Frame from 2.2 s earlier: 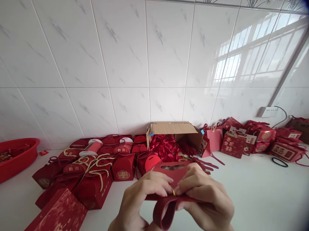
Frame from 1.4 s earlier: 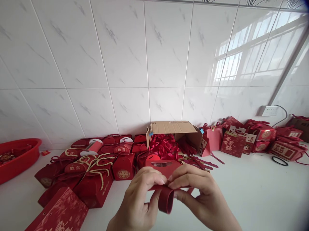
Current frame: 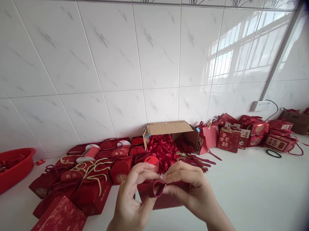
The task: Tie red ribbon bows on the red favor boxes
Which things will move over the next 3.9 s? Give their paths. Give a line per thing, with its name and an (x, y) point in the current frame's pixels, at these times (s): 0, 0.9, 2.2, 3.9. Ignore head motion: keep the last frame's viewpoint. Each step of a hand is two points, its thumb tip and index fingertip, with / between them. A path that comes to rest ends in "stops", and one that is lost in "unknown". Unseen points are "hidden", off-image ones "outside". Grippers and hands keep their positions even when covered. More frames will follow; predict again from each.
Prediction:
red gift box with window and red strap: (162, 194) (161, 207) outside (277, 175)
flat red gift box with gold floral pattern: (62, 218) (62, 218) (62, 218) outside
left hand: (156, 186)/(153, 173) (151, 176)/(153, 170) (153, 183)/(155, 183) outside
right hand: (163, 189)/(161, 185) (152, 191)/(153, 179) outside/(157, 184) (233, 185)/(231, 181)

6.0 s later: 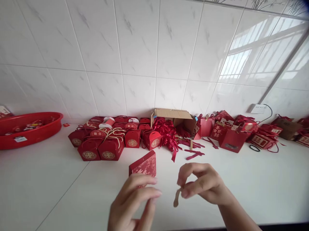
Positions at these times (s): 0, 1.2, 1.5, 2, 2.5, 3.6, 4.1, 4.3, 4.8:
flat red gift box with gold floral pattern: (143, 167) (148, 174) (157, 187) (160, 191) (165, 188) (164, 195) (164, 197) stops
tan leather handle strap: (177, 196) (158, 205) (152, 206) (159, 180) (158, 187) (148, 220) (149, 209) (149, 205) (149, 205)
right hand: (187, 190)/(183, 200) (171, 195)/(170, 196) (163, 186)/(161, 186) (162, 179)/(162, 173) (169, 180)/(174, 180) (158, 211)/(165, 207) (159, 207)/(165, 203) stops

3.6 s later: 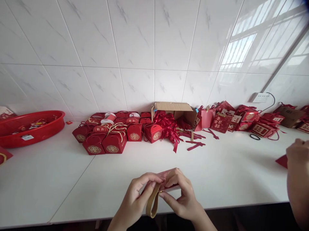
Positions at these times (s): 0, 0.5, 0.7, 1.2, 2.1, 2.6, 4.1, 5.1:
flat red gift box with gold floral pattern: (167, 181) (167, 183) (167, 183) (167, 185) (164, 185) (159, 187) (161, 200) (226, 148)
tan leather handle strap: (153, 202) (153, 194) (152, 190) (153, 190) (154, 196) (151, 201) (155, 193) (239, 134)
left hand: (155, 182)/(163, 183) (156, 186)/(165, 181) (158, 184)/(166, 183) (159, 184)/(166, 184) (157, 189)/(159, 191) (159, 197)/(159, 194) (157, 192)/(153, 181) (138, 179)/(134, 170)
right hand: (162, 194)/(167, 191) (162, 191)/(168, 188) (162, 191)/(167, 188) (161, 191)/(167, 187) (163, 191)/(170, 188) (163, 194)/(169, 195) (162, 190)/(167, 190) (217, 160)/(237, 159)

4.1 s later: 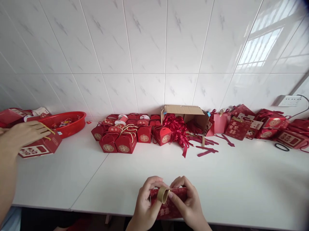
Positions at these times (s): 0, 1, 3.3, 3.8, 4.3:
flat red gift box with gold floral pattern: (169, 203) (244, 157) (250, 140) stops
tan leather handle strap: (163, 194) (259, 142) (263, 131) stops
red favor box with gold cord handles: (41, 145) (41, 145) (171, 169) (172, 161) (171, 166)
red satin ribbon: hidden hidden (215, 142) (235, 133) (249, 189)
left hand: (165, 195)/(161, 183) (147, 179)/(143, 170) (152, 158)/(152, 161) (172, 179)/(165, 160) (161, 172)/(163, 162)
right hand: (170, 193)/(175, 194) (232, 168)/(257, 170) (223, 142)/(220, 140) (276, 128)/(276, 124) (229, 147)/(230, 156)

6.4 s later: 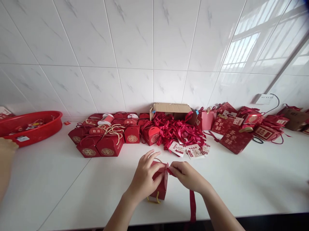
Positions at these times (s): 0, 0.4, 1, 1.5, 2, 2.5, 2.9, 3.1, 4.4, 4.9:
red satin ribbon: (191, 192) (185, 188) (170, 173) (171, 188) (171, 188) (172, 188) (171, 188) (171, 188) (159, 170) (157, 169)
left hand: (160, 170)/(164, 168) (158, 165)/(161, 167) (143, 171)/(142, 168) (141, 171)/(141, 170) (143, 173)/(143, 172) (143, 170)/(142, 168) (146, 163)/(144, 171) (143, 166)/(141, 173) (134, 176)/(133, 174) (136, 175)/(137, 167)
right hand: (169, 166)/(178, 176) (169, 163)/(170, 168) (213, 152)/(209, 160) (156, 167)/(156, 174) (153, 167)/(157, 174) (153, 166)/(153, 172) (152, 166)/(152, 172) (152, 163)/(152, 168) (180, 172)/(183, 170) (174, 176)/(168, 170)

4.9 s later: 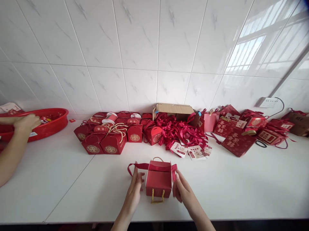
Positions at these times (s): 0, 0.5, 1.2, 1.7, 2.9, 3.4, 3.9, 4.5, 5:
red satin ribbon: (159, 167) (158, 168) (160, 169) (160, 172) (162, 153) (155, 154) (160, 169) (161, 172) (160, 172)
left hand: (139, 173)/(139, 165) (131, 174)/(132, 168) (140, 146)/(140, 143) (148, 144)/(148, 139) (160, 153)/(163, 145) (151, 143)/(158, 141) (130, 163)/(131, 156) (137, 168)/(137, 164) (156, 174)/(152, 178)
right hand: (176, 175)/(170, 169) (188, 169)/(185, 168) (186, 147)/(184, 149) (179, 143)/(176, 143) (169, 153)/(159, 153) (168, 154)/(157, 153) (197, 172)/(197, 180) (198, 172)/(196, 169) (169, 172)/(174, 180)

